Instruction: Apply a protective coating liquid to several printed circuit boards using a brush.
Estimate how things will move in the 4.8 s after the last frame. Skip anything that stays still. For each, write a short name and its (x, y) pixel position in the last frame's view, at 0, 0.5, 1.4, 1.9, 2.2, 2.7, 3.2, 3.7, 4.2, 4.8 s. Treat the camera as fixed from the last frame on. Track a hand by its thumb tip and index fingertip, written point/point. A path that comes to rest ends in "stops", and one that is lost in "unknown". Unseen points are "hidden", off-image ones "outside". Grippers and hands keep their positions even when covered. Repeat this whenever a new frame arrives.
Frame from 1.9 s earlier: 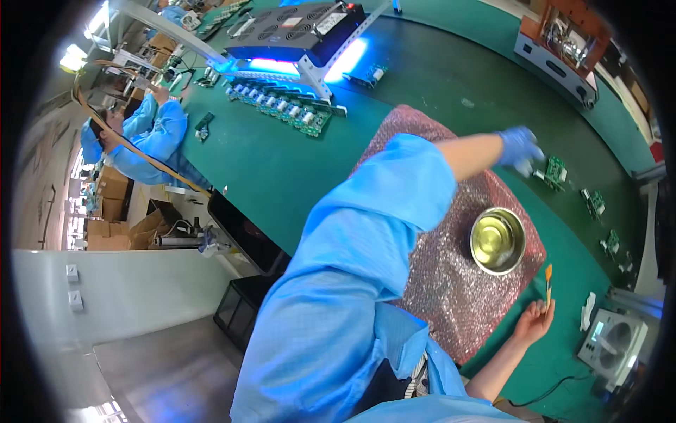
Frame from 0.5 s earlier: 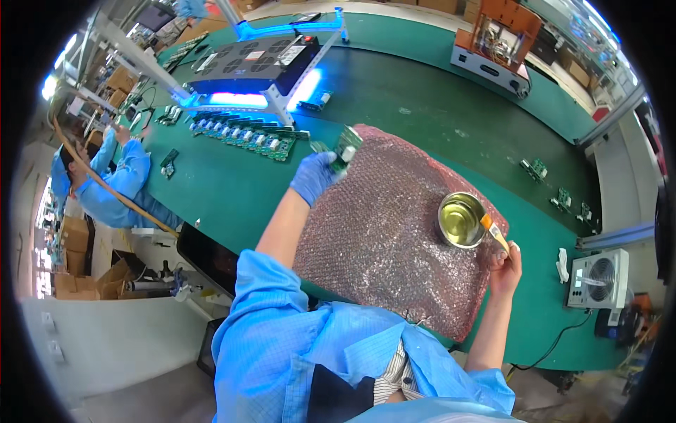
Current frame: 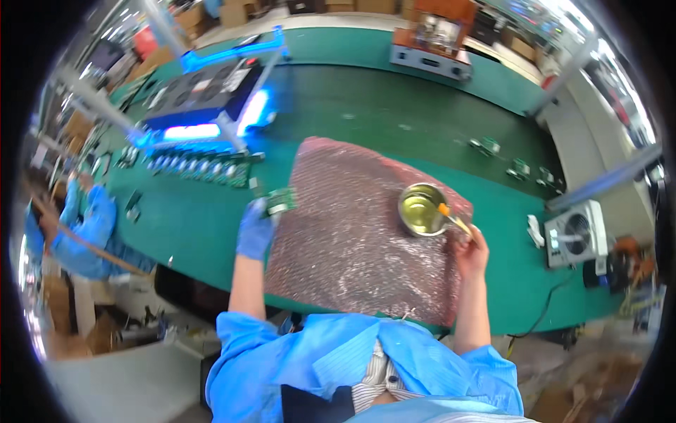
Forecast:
wooden-handled brush with orange bristles: (456, 220) (323, 128) (600, 122) (643, 190) (639, 200) (610, 178) (493, 201) (488, 209) stops
green printed circuit board: (278, 201) (254, 210) (245, 209) (246, 210) (255, 209) (258, 208) stops
left hand: (266, 200)/(270, 192) (240, 216)/(240, 212) (232, 216)/(242, 207) (234, 215)/(249, 201) (239, 215)/(244, 208) (243, 216)/(243, 209) (242, 214)/(247, 206) stops
right hand: (477, 230)/(472, 226) (359, 129)/(349, 124) (614, 140)/(629, 149) (651, 205)/(649, 210) (641, 187)/(638, 192) (620, 197)/(619, 194) (506, 213)/(503, 211) (500, 225)/(496, 219) (500, 227)/(494, 218) unknown

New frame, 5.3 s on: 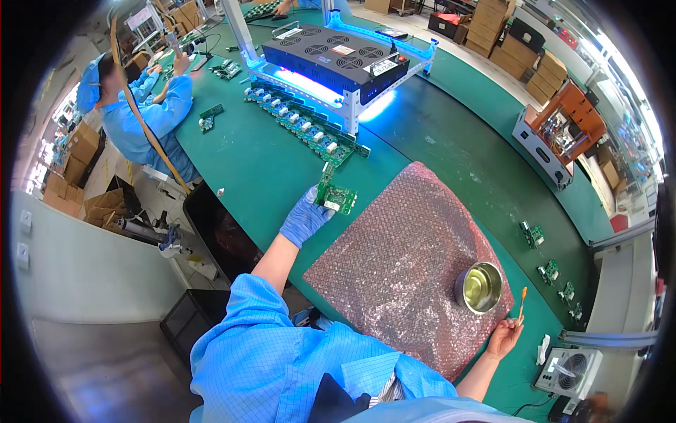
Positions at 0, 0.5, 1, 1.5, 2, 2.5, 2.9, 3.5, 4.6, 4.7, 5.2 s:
wooden-handled brush with orange bristles: (522, 304) (522, 303) (522, 304) (522, 302) (522, 308) (491, 301) (488, 300) (515, 316) (481, 305) (483, 293) (484, 303)
green printed circuit board: (338, 199) (338, 199) (339, 198) (339, 196) (337, 199) (406, 238) (414, 248) (473, 276) (473, 285) stops
left hand: (315, 189)/(325, 185) (314, 189)/(325, 186) (314, 189)/(326, 186) (314, 187)/(324, 185) (304, 190)/(317, 186) (376, 211)/(385, 209) (387, 219)/(392, 223) (454, 240)/(455, 236) (465, 249)/(463, 246) stops
right hand: (524, 326)/(523, 316) (524, 327)/(523, 315) (524, 327)/(523, 316) (524, 326)/(523, 314) (520, 328)/(522, 319) (506, 312)/(503, 308) (501, 309)/(499, 306) (531, 321)/(527, 320) (493, 311)/(489, 305) (494, 301)/(492, 294) (497, 308)/(493, 302)

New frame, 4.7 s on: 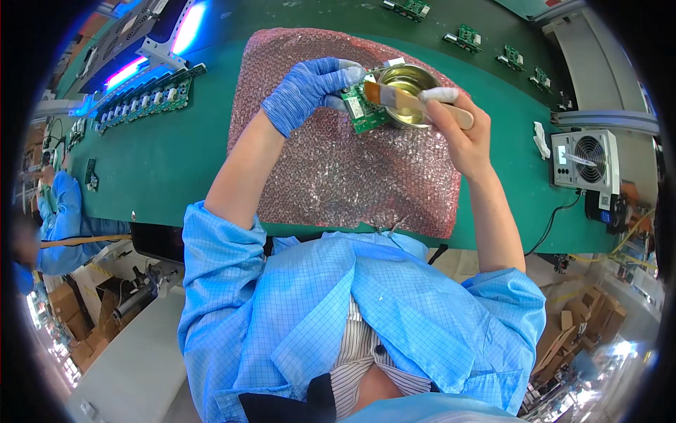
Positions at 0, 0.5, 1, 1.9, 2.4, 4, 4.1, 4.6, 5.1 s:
wooden-handled brush with orange bristles: (410, 104) (417, 114) (416, 110) (461, 97) (491, 126) (448, 113) (462, 114) (457, 106) (411, 104)
green printed circuit board: (364, 105) (357, 105) (358, 85) (290, 19) (197, 32) (197, 32) (197, 32) hidden hidden
green printed circuit board: (412, 8) (412, 8) (412, 8) (412, 8) (412, 8) (304, 82) (314, 91) (358, 112) (369, 127)
left hand: (356, 73)/(359, 70) (354, 72)/(356, 68) (343, 68)/(344, 58) (274, 17)/(272, 22) (297, 5)/(294, 7) (270, 92)/(270, 86) (278, 88)/(279, 82) (337, 79)/(342, 78) (362, 91)/(363, 83)
right hand: (431, 106)/(424, 99) (440, 112)/(431, 108) (437, 112)/(429, 108) (491, 109)/(484, 106) (507, 143)/(500, 137) (467, 111)/(461, 111) (484, 113)/(477, 113) (493, 110)/(483, 105) (433, 106)/(425, 99)

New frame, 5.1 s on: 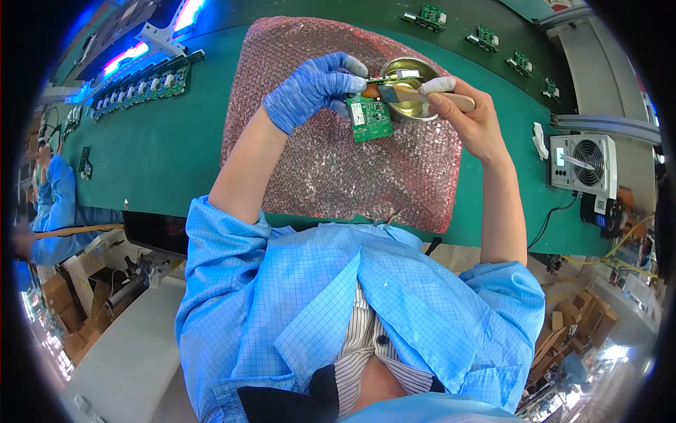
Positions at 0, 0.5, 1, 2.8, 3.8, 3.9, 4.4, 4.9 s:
wooden-handled brush with orange bristles: (412, 96) (416, 103) (418, 116) (491, 124) (451, 112) (446, 109) (452, 106) (480, 111)
green printed circuit board: (370, 117) (367, 104) (364, 102) (247, 11) (206, 14) stops
green printed circuit board: (430, 17) (430, 17) (430, 17) (430, 17) outside outside (300, 59) (350, 66)
left hand: (363, 82)/(364, 74) (354, 76)/(354, 69) (354, 81)/(352, 71) (246, 25)/(237, 23) outside (310, 1)/outside (258, 54)/(266, 57) (313, 50)/(324, 45)
right hand: (435, 99)/(427, 92) (438, 110)/(431, 102) (434, 116)/(427, 111) (510, 141)/(504, 135) (475, 113)/(469, 112) (468, 107)/(462, 108) (473, 106)/(467, 106) (503, 112)/(496, 110)

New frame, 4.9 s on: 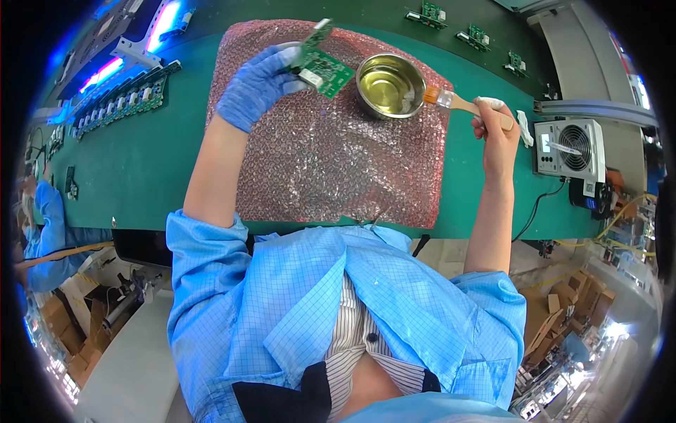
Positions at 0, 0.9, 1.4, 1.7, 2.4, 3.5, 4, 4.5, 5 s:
wooden-handled brush with orange bristles: (462, 104) (399, 120) (380, 99) (410, 101) (400, 101) (475, 125) (469, 124) (465, 121) (427, 100)
green printed circuit board: (323, 71) (345, 96) (350, 100) (350, 97) (350, 69) (218, 13) (189, 21) stops
green printed circuit board: (431, 15) (431, 15) (431, 15) (431, 15) (431, 15) (431, 15) outside outside (279, 47)
left hand: (289, 53)/(300, 47) (334, 67)/(339, 65) (344, 70)/(344, 66) (340, 69)/(343, 64) (327, 60)/(322, 54) (226, 25)/(221, 24) (403, 19)/(395, 16) (286, 3)/outside (228, 66)/(237, 62)
right hand: (485, 104)/(478, 102) (416, 119)/(412, 114) (396, 104)/(393, 100) (433, 101)/(425, 98) (420, 103)/(414, 100) (491, 141)/(486, 137) (488, 142)/(482, 135) (485, 137)/(480, 131) (449, 97)/(441, 99)

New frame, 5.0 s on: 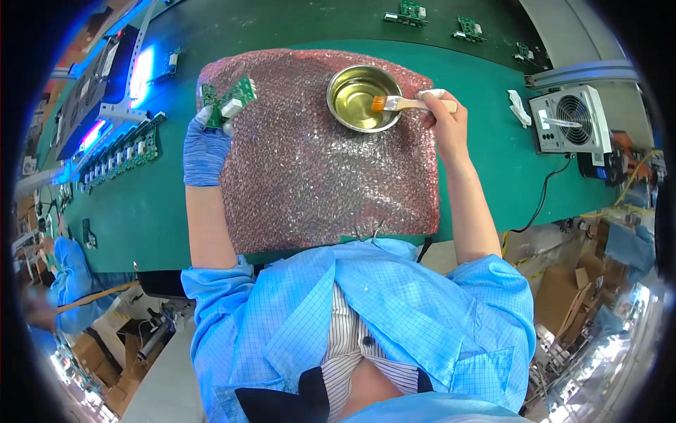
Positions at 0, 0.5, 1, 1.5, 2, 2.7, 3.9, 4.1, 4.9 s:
wooden-handled brush with orange bristles: (407, 104) (423, 103) (406, 104) (376, 108) (380, 136) (375, 142) (373, 123) (368, 122) (464, 110)
green printed circuit board: (235, 98) (266, 110) (329, 127) (334, 140) (325, 130) (326, 129) (320, 92) (317, 86) (173, 59)
left hand: (206, 112)/(214, 105) (236, 109)/(243, 105) (307, 100)/(316, 90) (312, 101)/(324, 93) (312, 97)/(320, 89) (315, 102)/(319, 91) (298, 85)/(292, 71) (296, 82)/(288, 69) (238, 37)/(241, 39)
right hand: (429, 95)/(421, 99) (444, 95)/(436, 96) (434, 105)/(427, 98) (406, 112)/(398, 102) (398, 133)/(394, 128) (387, 139)/(385, 134) (397, 115)/(392, 116) (392, 112)/(388, 116) (484, 121)/(478, 117)

